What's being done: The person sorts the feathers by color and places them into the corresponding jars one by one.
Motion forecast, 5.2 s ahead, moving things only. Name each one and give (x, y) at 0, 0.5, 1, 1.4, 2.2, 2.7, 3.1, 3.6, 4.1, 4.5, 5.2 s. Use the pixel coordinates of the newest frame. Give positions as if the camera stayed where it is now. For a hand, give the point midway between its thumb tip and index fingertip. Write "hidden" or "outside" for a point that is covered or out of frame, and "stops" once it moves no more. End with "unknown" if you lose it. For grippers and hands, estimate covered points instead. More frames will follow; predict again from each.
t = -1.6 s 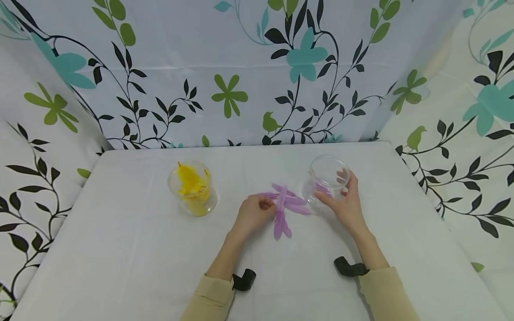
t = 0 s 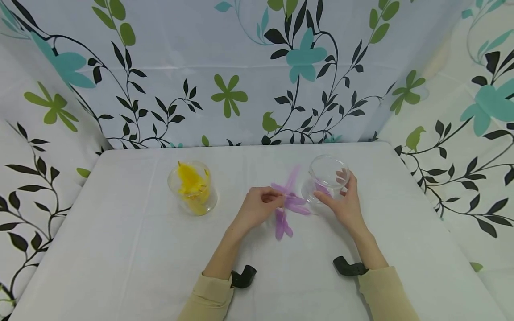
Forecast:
purple feather: (292, 181) (307, 170) (323, 167) (326, 168) hidden hidden hidden hidden hidden hidden hidden
purple feather: (295, 201) (295, 201) (295, 201) (295, 201) (295, 201) (295, 201) (295, 201) (292, 201) (291, 197) (290, 180) (308, 165)
left hand: (280, 198) (287, 185) (301, 181) (309, 177) (286, 180) (270, 190) (266, 193) (266, 196) (266, 191) (263, 176) (279, 163)

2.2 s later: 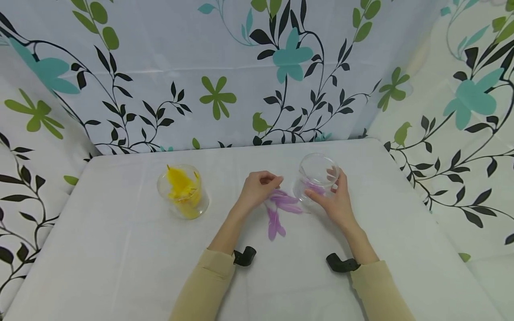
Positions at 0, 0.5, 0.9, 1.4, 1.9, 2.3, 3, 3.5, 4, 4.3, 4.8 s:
purple feather: (285, 200) (285, 200) (285, 200) (283, 200) (282, 196) (280, 180) (297, 164) (312, 166) (318, 176) hidden hidden
left hand: (277, 180) (262, 191) (257, 194) (258, 196) (258, 192) (253, 177) (269, 163) (285, 162) (295, 166) (294, 169) (276, 175)

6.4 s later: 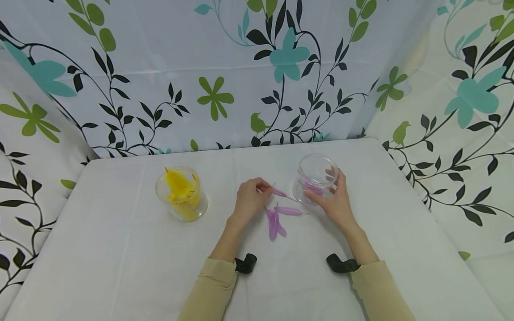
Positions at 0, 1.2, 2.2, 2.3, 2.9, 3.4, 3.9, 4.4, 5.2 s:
purple feather: (261, 189) (295, 168) (309, 174) stops
purple feather: (249, 197) (249, 197) (249, 197) (249, 197) (249, 197) (249, 197) (248, 191) (249, 193) (256, 205)
left hand: (268, 189) (274, 163) (287, 171) (281, 171) (249, 175) (247, 182) (247, 187) (246, 196) (252, 192)

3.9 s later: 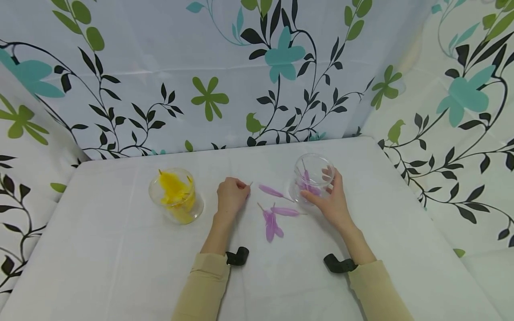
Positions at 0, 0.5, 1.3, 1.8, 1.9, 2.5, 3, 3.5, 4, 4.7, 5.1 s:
purple feather: (246, 194) (247, 196) (253, 207) (269, 180) (272, 176) (293, 169) (309, 180) hidden hidden hidden hidden
purple feather: (269, 227) (269, 227) (269, 227) (269, 227) (269, 227) (269, 227) (269, 227) (269, 227) (269, 227) (275, 226) (282, 221)
purple feather: (277, 228) (277, 228) (277, 228) (277, 228) (277, 228) (277, 228) (277, 228) (277, 228) (277, 228) (282, 227) (288, 219)
left hand: (243, 188) (242, 197) (248, 193) (254, 176) (256, 173) (276, 166) (294, 170) (276, 174) (259, 190) (254, 205) (256, 205)

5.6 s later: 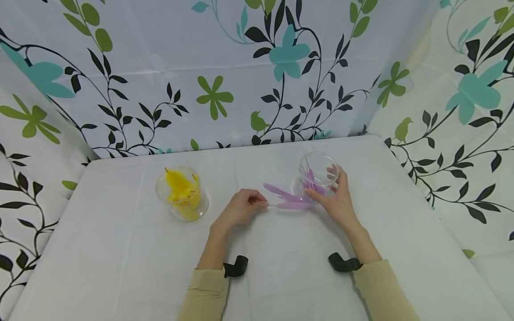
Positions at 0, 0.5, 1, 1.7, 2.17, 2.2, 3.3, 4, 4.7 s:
purple feather: (292, 206) (298, 185) (301, 170) (319, 168) hidden hidden hidden hidden hidden
purple feather: (296, 212) (300, 206) (300, 206) (300, 206) (300, 206) (300, 206) (300, 206) (299, 205) (297, 196)
left hand: (263, 205) (263, 193) (272, 179) (294, 171) (291, 175) (290, 176) (275, 193) (276, 201) (271, 196)

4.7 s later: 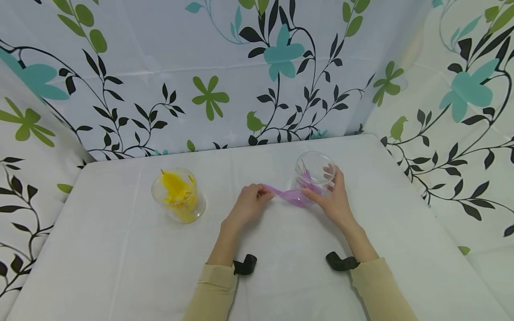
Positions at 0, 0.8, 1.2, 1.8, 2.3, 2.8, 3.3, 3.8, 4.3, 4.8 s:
purple feather: (293, 195) (282, 171) (295, 165) (299, 159) (312, 165) hidden hidden hidden hidden hidden
left hand: (268, 195) (254, 172) (270, 168) (283, 164) (292, 167) (289, 173) (286, 189) (290, 199) (301, 214) (296, 218)

